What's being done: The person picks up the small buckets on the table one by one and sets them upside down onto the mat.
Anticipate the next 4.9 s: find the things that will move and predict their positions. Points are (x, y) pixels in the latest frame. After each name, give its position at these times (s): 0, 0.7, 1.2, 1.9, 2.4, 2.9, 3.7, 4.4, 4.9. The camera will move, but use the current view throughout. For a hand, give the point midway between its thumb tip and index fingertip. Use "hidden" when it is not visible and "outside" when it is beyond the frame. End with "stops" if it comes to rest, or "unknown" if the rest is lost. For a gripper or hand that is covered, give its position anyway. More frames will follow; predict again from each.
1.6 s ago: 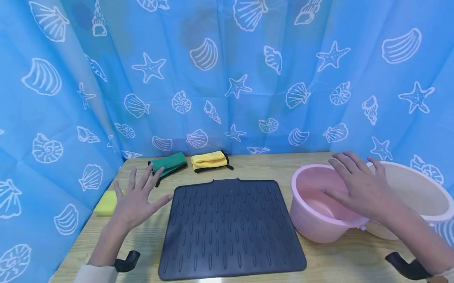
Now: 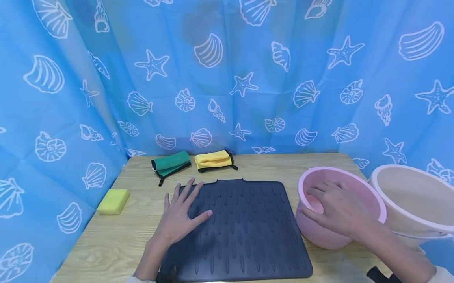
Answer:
small pink bucket: (339, 208) (337, 206) (334, 191) (316, 189) (302, 188) (291, 187) (272, 185) (263, 184) (251, 184)
right hand: (303, 198) (315, 205) (323, 194) (320, 190) (310, 188) (299, 186) (283, 182) (277, 182) (269, 180)

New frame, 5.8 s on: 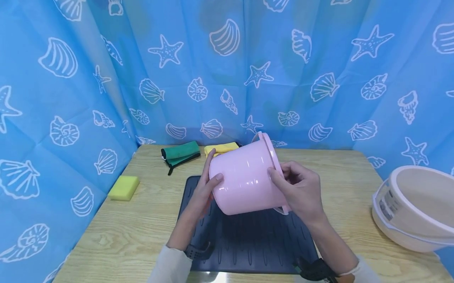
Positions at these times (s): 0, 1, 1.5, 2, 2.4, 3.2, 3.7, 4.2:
small pink bucket: (250, 176) (227, 173) (204, 177) (189, 181) (179, 183) (164, 182) (151, 185) (148, 185)
left hand: (222, 160) (202, 163) (181, 168) (167, 171) (157, 172) (143, 172) (131, 171) (128, 171)
right hand: (274, 171) (282, 173) (295, 193) (300, 214) (303, 226) (303, 240) (303, 244) (301, 246)

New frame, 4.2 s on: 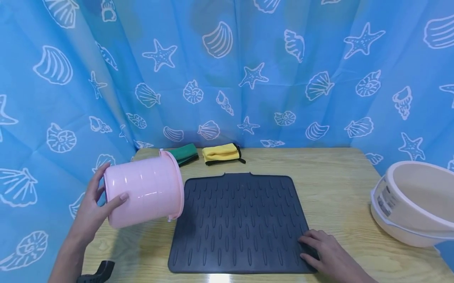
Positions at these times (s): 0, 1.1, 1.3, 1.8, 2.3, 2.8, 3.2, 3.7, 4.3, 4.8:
small pink bucket: (145, 189) (152, 183) (160, 183) (166, 186) (175, 185) (183, 185) (188, 184) (193, 185) (198, 186) (199, 186)
left hand: (125, 175) (139, 164) (149, 162) (158, 160) (168, 159) (179, 157) (187, 156) (195, 155) (202, 155) (206, 155)

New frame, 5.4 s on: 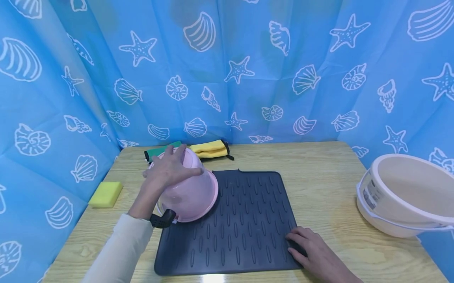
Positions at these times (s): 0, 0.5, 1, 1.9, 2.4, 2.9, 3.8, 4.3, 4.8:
left hand: (199, 156) (202, 156) (205, 158) (213, 156) (229, 184) (241, 211) (242, 229) (243, 236) (243, 236)
right hand: (287, 239) (287, 239) (288, 240) (288, 240) (288, 239) (288, 239) (288, 237) (302, 216) (355, 183)

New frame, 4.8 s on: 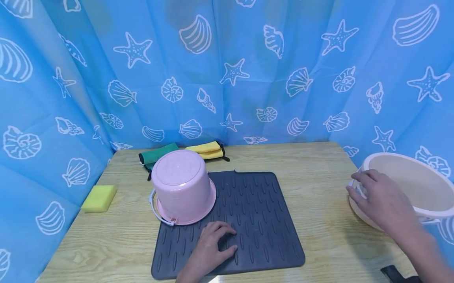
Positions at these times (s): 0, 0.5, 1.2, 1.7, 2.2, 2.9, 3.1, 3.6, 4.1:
small cream bucket with label: (400, 192) (401, 192) (381, 180) (346, 179) (324, 178) (296, 179) (292, 179) (285, 175) (280, 175)
left hand: (240, 237) (241, 236) (241, 236) (240, 237) (240, 236) (240, 236) (239, 234) (234, 206) (236, 189)
right hand: (348, 181) (371, 185) (369, 182) (347, 181) (330, 182) (314, 182) (310, 181) (306, 176) (304, 170)

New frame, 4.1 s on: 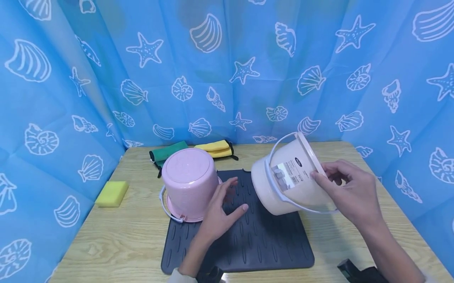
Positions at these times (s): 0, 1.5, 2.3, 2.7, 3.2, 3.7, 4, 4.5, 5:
small cream bucket with label: (290, 175) (281, 180) (269, 172) (267, 167) (263, 166) (263, 167) (263, 169) (264, 170) (262, 173)
left hand: (245, 189) (251, 173) (243, 165) (244, 160) (241, 156) (243, 154) (245, 154) (249, 153) (253, 153)
right hand: (315, 171) (308, 169) (316, 172) (314, 189) (301, 206) (296, 218) (296, 221) (294, 225) (292, 230)

